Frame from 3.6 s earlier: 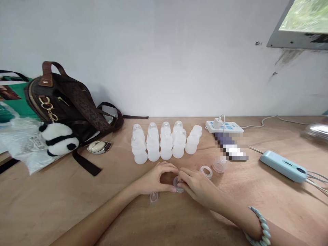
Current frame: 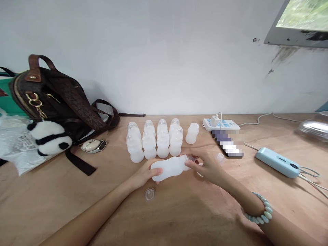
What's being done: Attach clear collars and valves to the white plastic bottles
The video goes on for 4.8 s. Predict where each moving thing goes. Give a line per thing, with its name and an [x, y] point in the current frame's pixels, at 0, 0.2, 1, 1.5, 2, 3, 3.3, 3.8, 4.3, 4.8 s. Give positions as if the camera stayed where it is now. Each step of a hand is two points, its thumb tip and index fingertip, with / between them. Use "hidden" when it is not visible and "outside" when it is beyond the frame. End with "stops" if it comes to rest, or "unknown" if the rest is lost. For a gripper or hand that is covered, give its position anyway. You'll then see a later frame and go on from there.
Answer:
white plastic bottle: [168, 168] [168, 166] [169, 168] [168, 168] [171, 168] [167, 166] [168, 169] [167, 168] [174, 168] [193, 152]
clear collar with nipple valve: [187, 162] [187, 160] [187, 162] [186, 162] [190, 163] [185, 160] [186, 164] [186, 165] [189, 158] [201, 142]
clear dome cap: hidden hidden hidden hidden hidden [193, 157] [195, 163] [193, 163] [196, 154] [204, 138]
left hand: [165, 170]/[165, 177] [165, 167]/[166, 177] [167, 169]/[168, 176] [169, 172]/[169, 174] [170, 180]/[170, 171] [168, 171]/[167, 169] [169, 174]/[166, 172] [167, 173]/[167, 169] [171, 172]/[173, 171] [171, 167]/[177, 162]
right hand: [182, 161]/[180, 159] [185, 160]/[181, 149] [185, 168]/[183, 149] [183, 165]/[182, 160] [187, 154]/[188, 159] [193, 161]/[188, 155] [187, 180]/[179, 159] [181, 174]/[180, 160] [182, 170]/[186, 151] [191, 159]/[199, 155]

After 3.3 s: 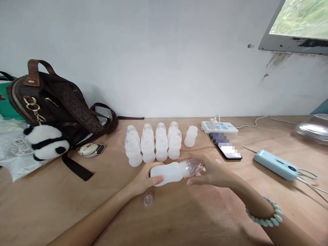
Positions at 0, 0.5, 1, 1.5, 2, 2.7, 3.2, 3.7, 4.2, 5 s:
white plastic bottle: [167, 174] [166, 173] [173, 174] [192, 156] [185, 139] stops
white plastic bottle: [191, 136] [191, 136] [191, 136] [191, 136] [191, 136] [191, 136] [191, 136] [191, 136] [191, 136] [216, 122]
clear collar with nipple valve: [185, 169] [184, 169] [187, 162] [199, 146] [187, 130] stops
clear collar ring: [201, 176] [201, 176] [201, 176] [201, 176] [201, 176] [200, 175] [183, 168] [171, 187] [171, 191] [171, 190]
clear nipple valve: [148, 200] [148, 200] [148, 200] [148, 200] [148, 200] [149, 200] [170, 186] stops
clear dome cap: [193, 167] [192, 168] [194, 159] [203, 142] [188, 127] stops
left hand: [167, 178]/[165, 177] [166, 177]/[166, 173] [170, 176]/[172, 176] [170, 172]/[176, 166] [168, 168]/[175, 171] [154, 220]/[157, 201] [175, 192]/[174, 175] [175, 202]/[174, 169] [178, 203]/[175, 190] [171, 187]/[168, 165]
right hand: [186, 185]/[178, 163] [180, 179]/[179, 165] [181, 174]/[185, 155] [190, 162]/[197, 159] [183, 147]/[192, 152] [201, 175]/[201, 174] [181, 173]/[181, 168] [172, 184]/[172, 178] [173, 182]/[175, 191] [228, 120]/[226, 126]

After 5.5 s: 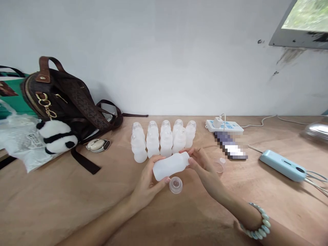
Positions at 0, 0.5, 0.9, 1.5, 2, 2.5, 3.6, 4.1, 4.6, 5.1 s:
white plastic bottle: [171, 166] [161, 160] [165, 166] [168, 167] [170, 165] [170, 169] [171, 169] [167, 166] [164, 161] [164, 162]
clear collar ring: [176, 185] [181, 175] [186, 163] [187, 162] [187, 158] [188, 164] [188, 161] [183, 156] [180, 152] [180, 153]
clear nipple valve: [176, 183] [184, 171] [191, 163] [193, 161] [193, 157] [194, 163] [195, 158] [190, 153] [185, 149] [187, 148]
clear dome cap: [218, 169] [218, 169] [218, 169] [218, 169] [218, 169] [218, 169] [218, 169] [201, 156] [198, 155] [204, 144]
left hand: [167, 175]/[165, 159] [156, 163]/[155, 157] [155, 161]/[161, 168] [161, 166]/[162, 166] [164, 166]/[163, 165] [167, 171]/[165, 168] [168, 179]/[164, 165] [164, 173]/[160, 162] [161, 168]/[157, 159] [161, 169]/[157, 159]
right hand: [190, 155]/[189, 159] [175, 180]/[176, 174] [187, 167]/[182, 159] [184, 167]/[180, 154] [187, 166]/[185, 155] [189, 164]/[185, 152] [211, 137]/[215, 142] [197, 164]/[193, 153] [196, 161]/[190, 151] [201, 150]/[200, 138]

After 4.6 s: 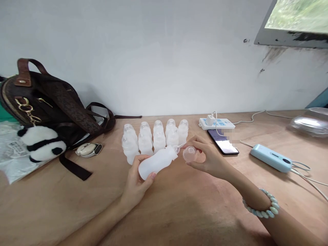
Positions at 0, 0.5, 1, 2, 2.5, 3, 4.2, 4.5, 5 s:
white plastic bottle: [156, 163] [156, 163] [160, 170] [165, 176] [176, 178] [188, 147] [184, 144] stops
clear collar ring: [172, 152] [173, 153] [178, 162] [176, 164] [177, 169] [191, 137] [186, 134] stops
clear nipple valve: [178, 148] [179, 148] [185, 159] [181, 158] [178, 163] [193, 133] [188, 130] stops
clear dome cap: [190, 154] [195, 142] [187, 159] [182, 157] [178, 164] [193, 133] [188, 130] stops
left hand: [154, 169]/[150, 161] [154, 170]/[150, 160] [157, 178]/[155, 166] [168, 188]/[160, 179] [172, 184]/[163, 189] [165, 182]/[160, 190] [158, 176]/[152, 181] [160, 179]/[156, 183] [162, 178]/[157, 184]
right hand: [188, 160]/[182, 151] [192, 149]/[191, 137] [182, 171]/[178, 155] [176, 175]/[177, 158] [173, 186]/[177, 176] [186, 154]/[190, 152] [177, 168]/[179, 172] [171, 176]/[174, 179] [175, 174]/[177, 178]

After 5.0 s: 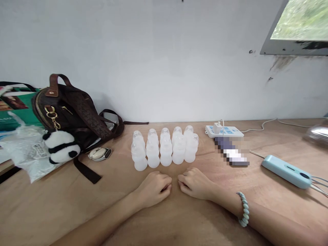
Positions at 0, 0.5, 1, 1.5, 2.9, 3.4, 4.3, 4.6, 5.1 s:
white plastic bottle: [140, 161] [140, 161] [140, 161] [140, 161] [140, 161] [140, 161] [149, 188] [169, 190] [169, 193]
clear dome cap: [137, 145] [137, 145] [137, 145] [137, 145] [137, 145] [137, 145] [153, 171] [192, 181] [192, 184]
clear collar with nipple valve: [138, 150] [138, 150] [138, 150] [138, 150] [138, 150] [138, 150] [151, 176] [184, 183] [184, 187]
left hand: [168, 186]/[163, 191] [168, 185]/[163, 192] [168, 186]/[163, 192] [168, 185]/[163, 192] [169, 186]/[164, 192] [147, 170]/[138, 170] [154, 191]/[155, 181] [169, 199]/[174, 182] [178, 205]/[175, 192]
right hand: [181, 183]/[183, 187] [180, 183]/[183, 187] [180, 182]/[182, 187] [180, 181]/[182, 187] [189, 192]/[191, 194] [184, 185]/[189, 187] [181, 186]/[180, 178] [180, 188]/[183, 181] [180, 185]/[189, 186]

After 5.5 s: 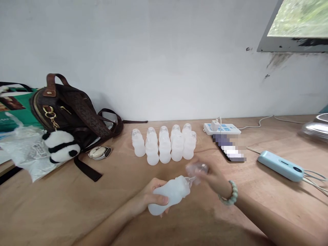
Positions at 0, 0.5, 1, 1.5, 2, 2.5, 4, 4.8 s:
white plastic bottle: [166, 197] [162, 180] [166, 185] [169, 193] [166, 187] [150, 191] [138, 157] [138, 157]
clear dome cap: [195, 169] [202, 163] stops
clear collar with nipple valve: [184, 185] [172, 168] [182, 178] [185, 189] [181, 180] [188, 176] [184, 176] [183, 184]
left hand: [169, 202]/[176, 202] [171, 191]/[170, 179] [170, 189]/[169, 175] [176, 208]/[174, 190] [169, 195]/[168, 180] [154, 192]/[161, 188] [183, 171]/[186, 179] [186, 183]/[187, 182]
right hand: [193, 167]/[191, 169] [202, 171]/[202, 165] [181, 184]/[179, 168] [178, 182]/[183, 187] [182, 175]/[178, 163] [188, 180]/[183, 179] [185, 184]/[182, 175] [178, 195]/[178, 177]

